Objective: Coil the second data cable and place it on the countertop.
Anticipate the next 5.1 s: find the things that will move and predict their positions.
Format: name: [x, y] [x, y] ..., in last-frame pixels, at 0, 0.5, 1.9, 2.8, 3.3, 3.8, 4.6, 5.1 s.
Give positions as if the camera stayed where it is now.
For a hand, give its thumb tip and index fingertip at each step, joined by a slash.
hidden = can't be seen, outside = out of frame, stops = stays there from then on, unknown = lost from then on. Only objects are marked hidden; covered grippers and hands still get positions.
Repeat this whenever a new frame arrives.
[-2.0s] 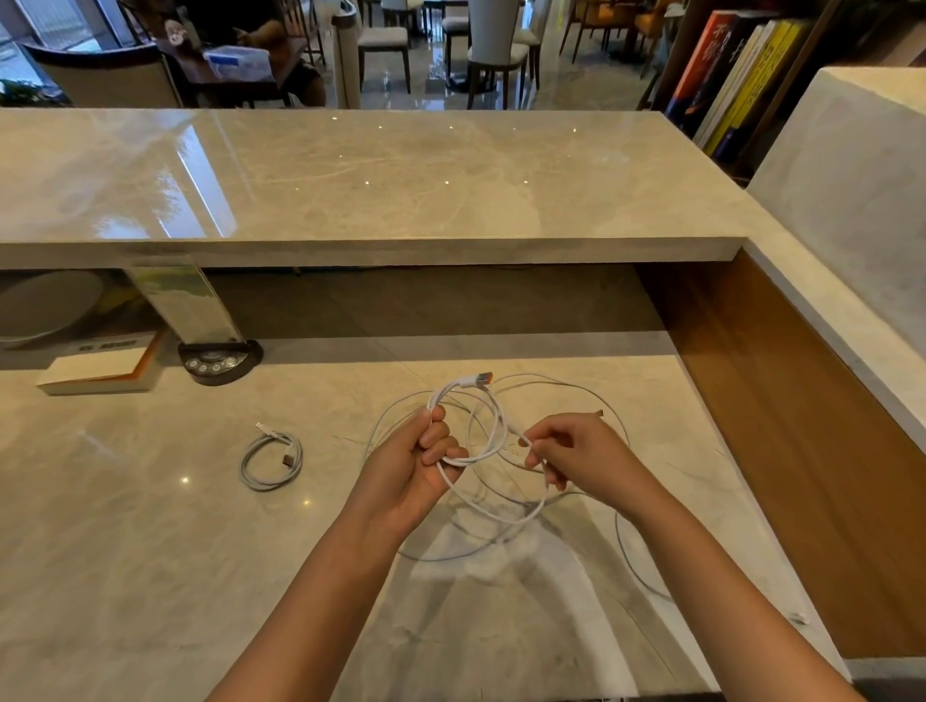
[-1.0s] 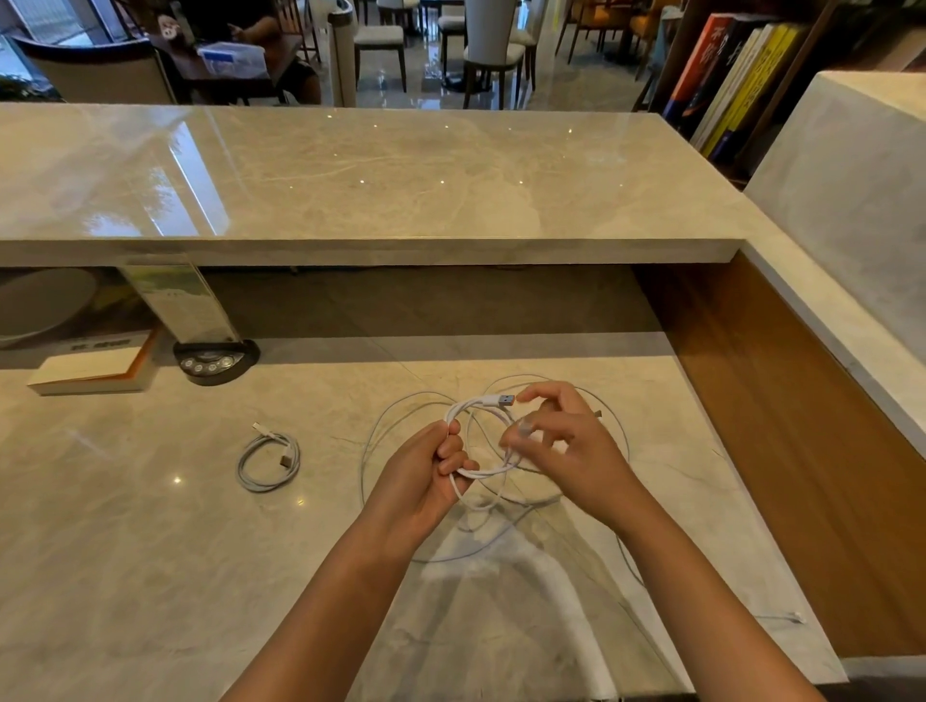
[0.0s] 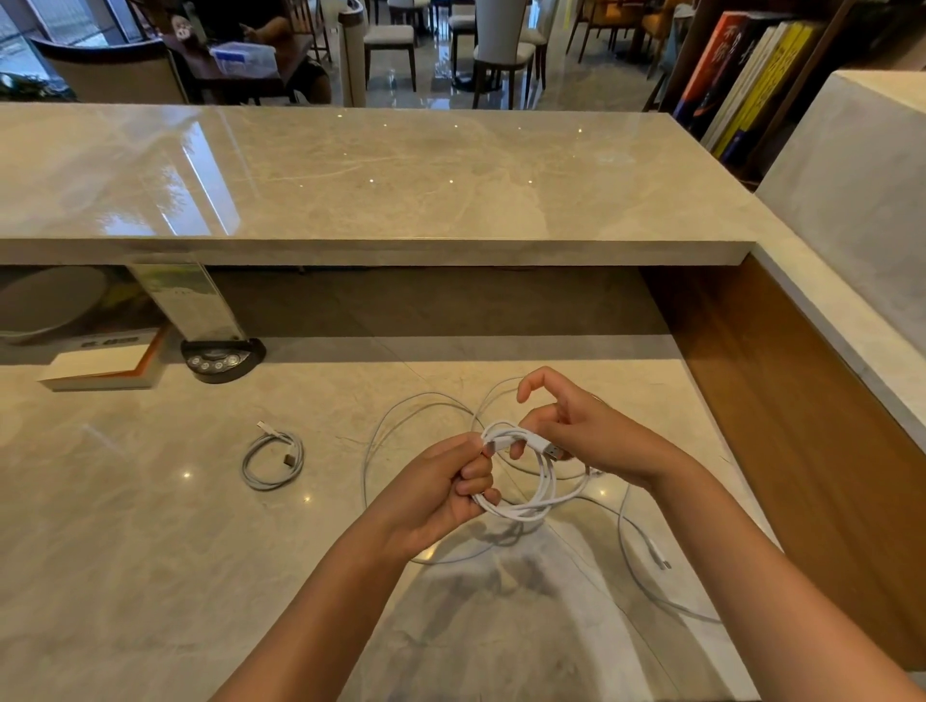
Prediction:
white USB data cable: [517, 473] [511, 478] [510, 475] [497, 456] [490, 426] [488, 455] [481, 456] [462, 463]
left hand: [487, 439]/[501, 448] [482, 444]/[508, 455] [469, 405]/[470, 399] [486, 414]/[499, 427] [454, 408]/[477, 412] [462, 429]/[477, 432] [447, 441]/[474, 440] [422, 445]/[446, 447]
right hand: [529, 424]/[514, 407] [500, 445]/[489, 436] [531, 456]/[534, 473] [516, 427]/[507, 433] [549, 407]/[534, 415] [533, 445]/[497, 448] [485, 414]/[492, 425] [475, 432]/[477, 435]

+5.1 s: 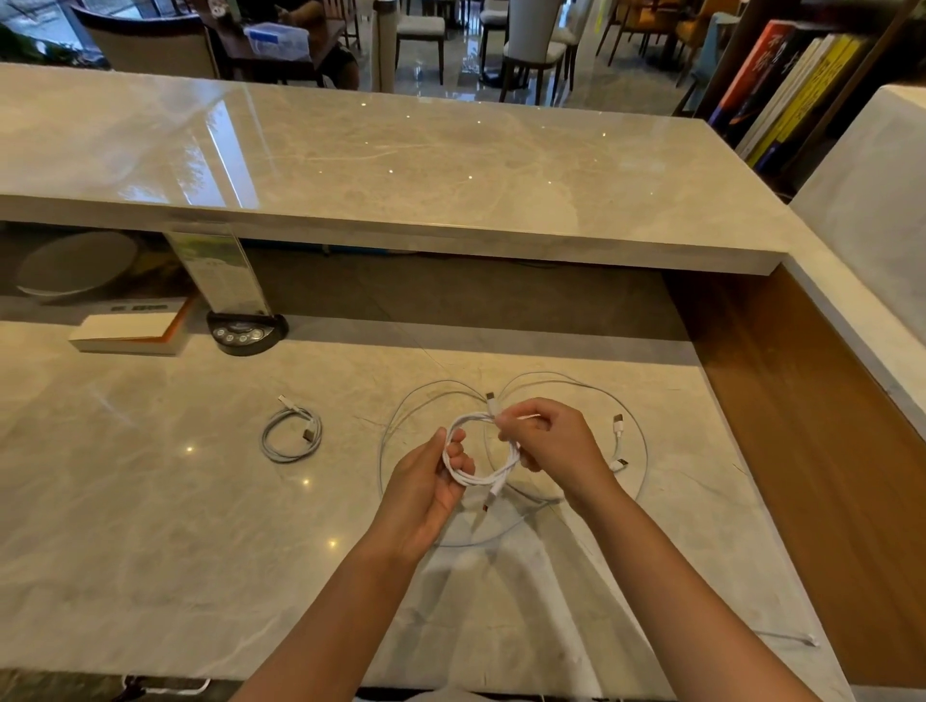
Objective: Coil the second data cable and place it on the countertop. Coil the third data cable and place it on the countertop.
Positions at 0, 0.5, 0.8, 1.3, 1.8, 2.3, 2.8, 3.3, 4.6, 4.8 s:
white USB data cable: [480, 450] [405, 454] [323, 447] [296, 433] [298, 435] [286, 429] stops
light grey USB data cable: [443, 469] [443, 469] [443, 469] [443, 469] [443, 469] [443, 469] [462, 468] [520, 429] [558, 332] [542, 338]
left hand: [444, 428]/[468, 432] [360, 466]/[365, 459] [280, 464]/[283, 460] [252, 444]/[257, 442] [255, 446]/[260, 446] [338, 440]/[334, 415] [487, 550]/[479, 557] [502, 405]/[508, 415] [488, 293]/[497, 312] [509, 265]/[521, 270]
right hand: [497, 419]/[498, 422] [409, 431]/[407, 423] [345, 426]/[333, 416] [316, 406]/[305, 404] [317, 411]/[311, 411] [416, 450]/[415, 437] [548, 567]/[535, 528] [592, 478]/[597, 480] [719, 462]/[708, 454] [594, 470]/[587, 432]

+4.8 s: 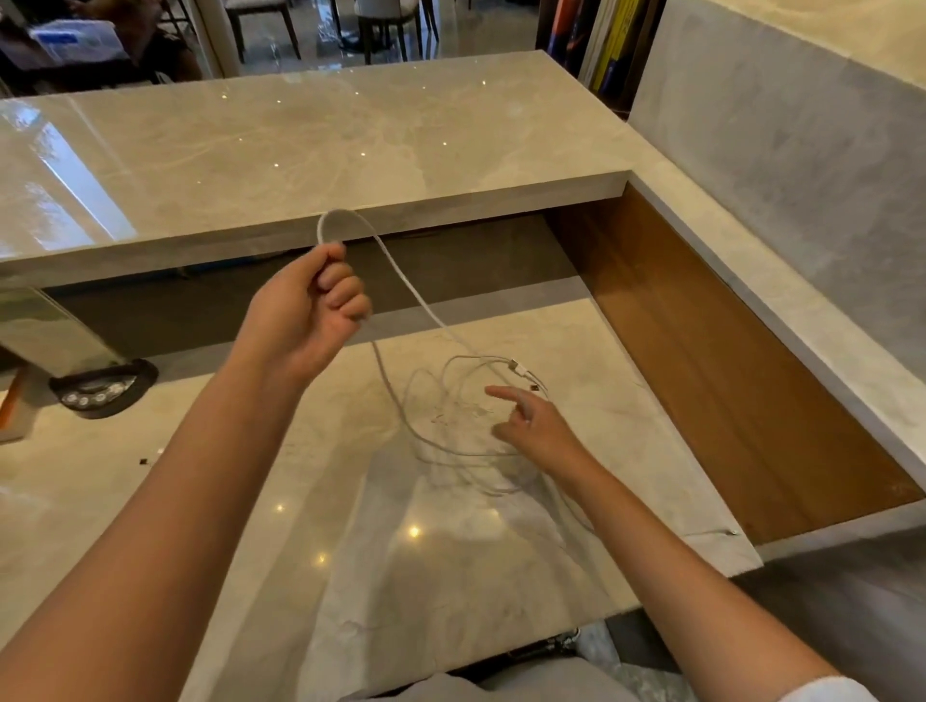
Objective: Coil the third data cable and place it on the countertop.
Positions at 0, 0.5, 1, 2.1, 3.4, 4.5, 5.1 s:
light grey USB data cable: [395, 318] [401, 327] [413, 314] [505, 384] [416, 379] [424, 441] [439, 440]
left hand: [333, 250]/[341, 254] [311, 202]/[314, 190] [337, 221]/[364, 201] [426, 502]/[449, 515] [364, 375]/[378, 402] [397, 417]/[418, 431] [400, 404]/[422, 417]
right hand: [495, 431]/[482, 395] [414, 402]/[435, 351] [448, 394]/[458, 411] [543, 308]/[527, 319] [475, 336]/[448, 348] [410, 405]/[401, 387] [429, 407]/[425, 399]

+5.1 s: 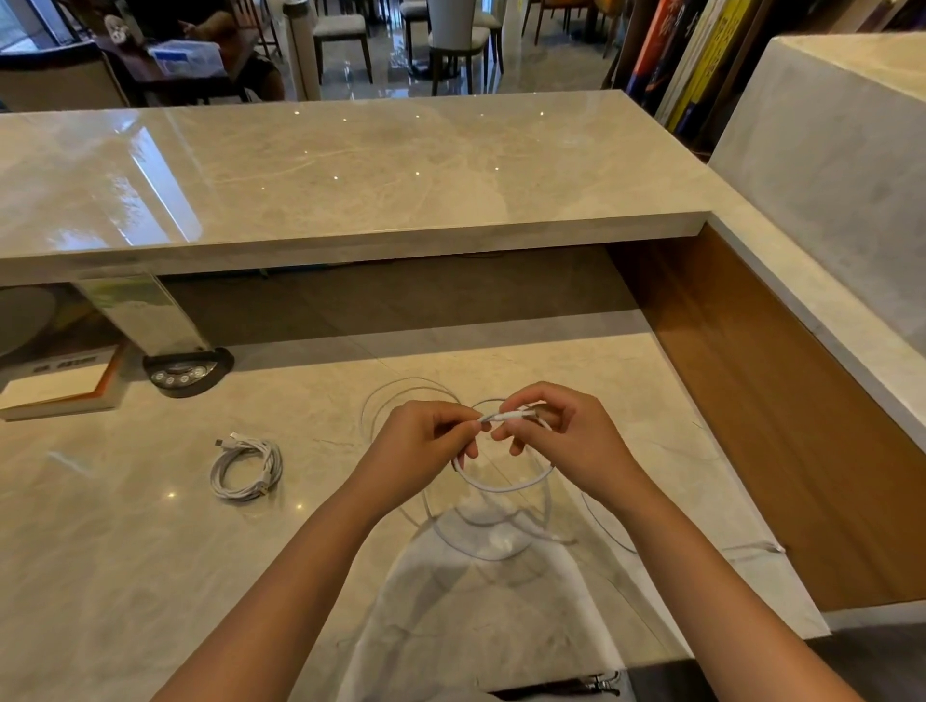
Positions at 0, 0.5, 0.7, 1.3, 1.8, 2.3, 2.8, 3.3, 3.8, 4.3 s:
light grey USB data cable: [501, 456] [505, 438] [509, 438] [462, 382] [424, 351] [483, 406] [487, 408] [476, 416] [444, 388] [493, 443]
left hand: [474, 417]/[494, 431] [476, 399]/[506, 419] [481, 404]/[508, 421] [447, 347]/[467, 347] [378, 308]/[400, 317] [433, 375]/[450, 388] [447, 391]/[468, 401] [469, 396]/[493, 384] [405, 362]/[422, 350] [471, 419]/[494, 430]
right hand: [505, 422]/[502, 415] [530, 380]/[526, 385] [535, 372]/[533, 383] [462, 462]/[450, 470] [502, 477]/[524, 491] [528, 342]/[496, 345] [511, 342]/[490, 353] [474, 407]/[492, 443] [538, 488]/[547, 507] [535, 376]/[558, 391]

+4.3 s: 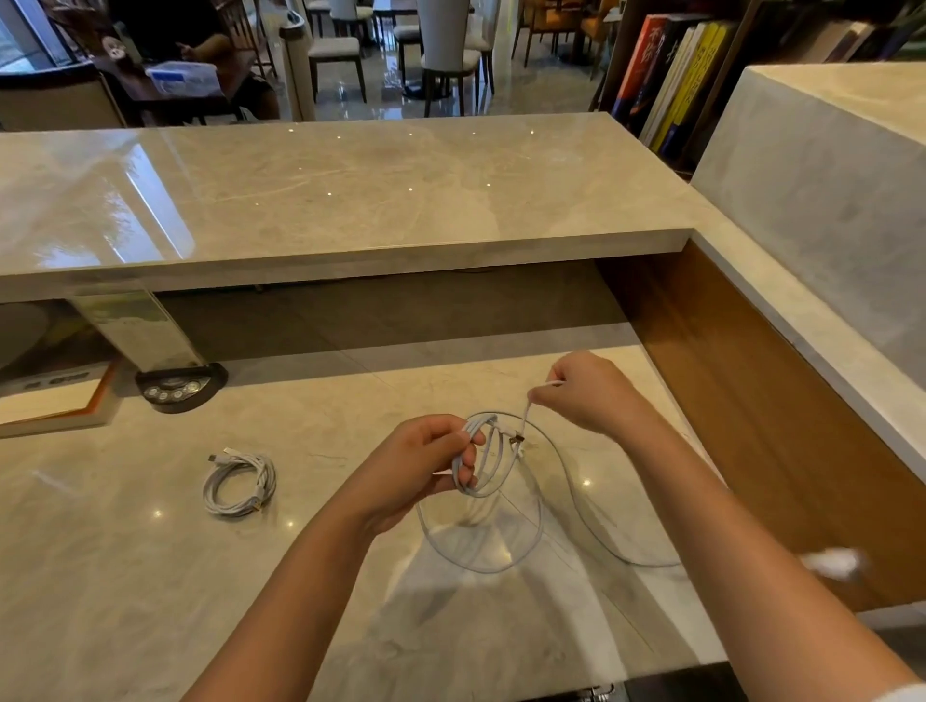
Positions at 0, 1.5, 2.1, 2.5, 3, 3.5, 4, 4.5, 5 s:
light grey USB data cable: [486, 454] [459, 397] [519, 464] [522, 471] [523, 454] [521, 440] [527, 490] [506, 473] [498, 432]
left hand: [465, 431]/[487, 442] [424, 378]/[437, 374] [487, 429]/[503, 440] [494, 432]/[507, 443] [497, 420]/[517, 427] [492, 415]/[508, 426] [516, 453]/[538, 472] [490, 431]/[515, 439] [464, 406]/[507, 426]
right hand: [527, 389]/[549, 402] [568, 507]/[571, 515] [585, 401]/[582, 384] [564, 440]/[547, 442] [520, 436]/[514, 434] [621, 337]/[608, 333] [559, 431]/[536, 435] [528, 436]/[511, 419] [508, 404]/[514, 391]

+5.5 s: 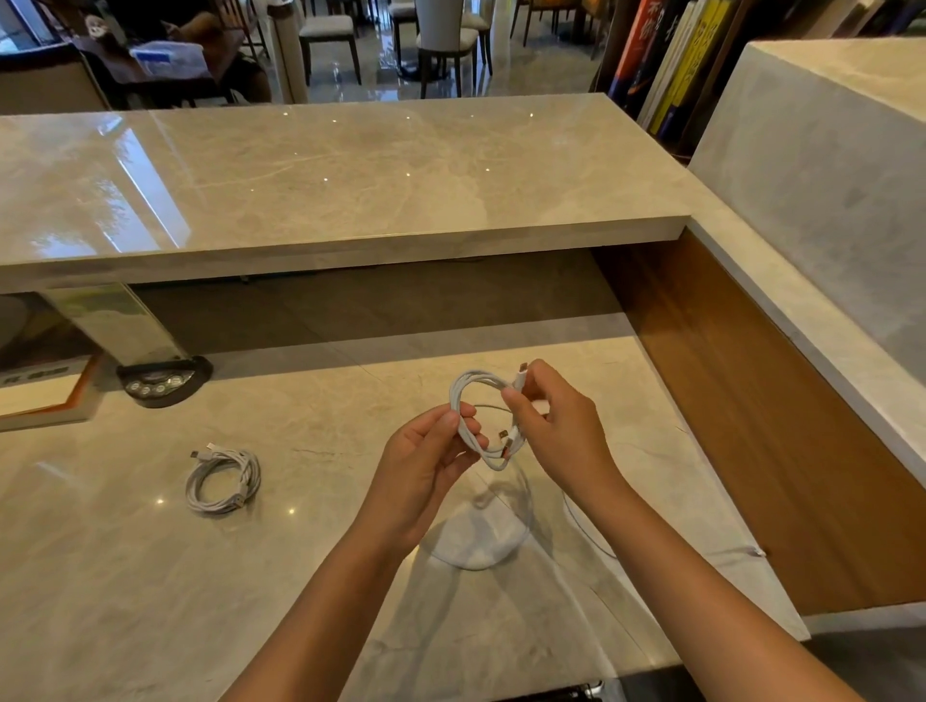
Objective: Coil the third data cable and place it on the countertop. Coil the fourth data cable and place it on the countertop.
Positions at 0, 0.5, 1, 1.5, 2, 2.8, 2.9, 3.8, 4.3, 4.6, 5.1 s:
light grey USB data cable: [488, 417] [499, 428] [476, 426] [384, 453] [229, 473] [215, 480] stops
light grey USB data cable: [488, 494] [488, 494] [488, 494] [488, 494] [488, 494] [488, 494] [488, 494] [488, 494] [491, 456] [511, 418] [497, 405]
left hand: [458, 411]/[480, 409] [461, 416]/[484, 427] [439, 421]/[461, 417] [356, 459]/[371, 456] [194, 494]/[200, 495] [188, 501]/[194, 508] [188, 502]/[192, 510] [492, 597]/[483, 570] [485, 476]/[491, 487] [463, 391]/[479, 395] [432, 371]/[452, 372]
right hand: [506, 387]/[511, 390] [523, 377]/[509, 379] [495, 414]/[492, 404] [408, 443]/[409, 431] [255, 447]/[258, 435] [240, 454]/[240, 447] [239, 455]/[241, 444] [532, 562]/[513, 535] [545, 488]/[535, 482] [555, 412]/[546, 415] [574, 406]/[557, 395]

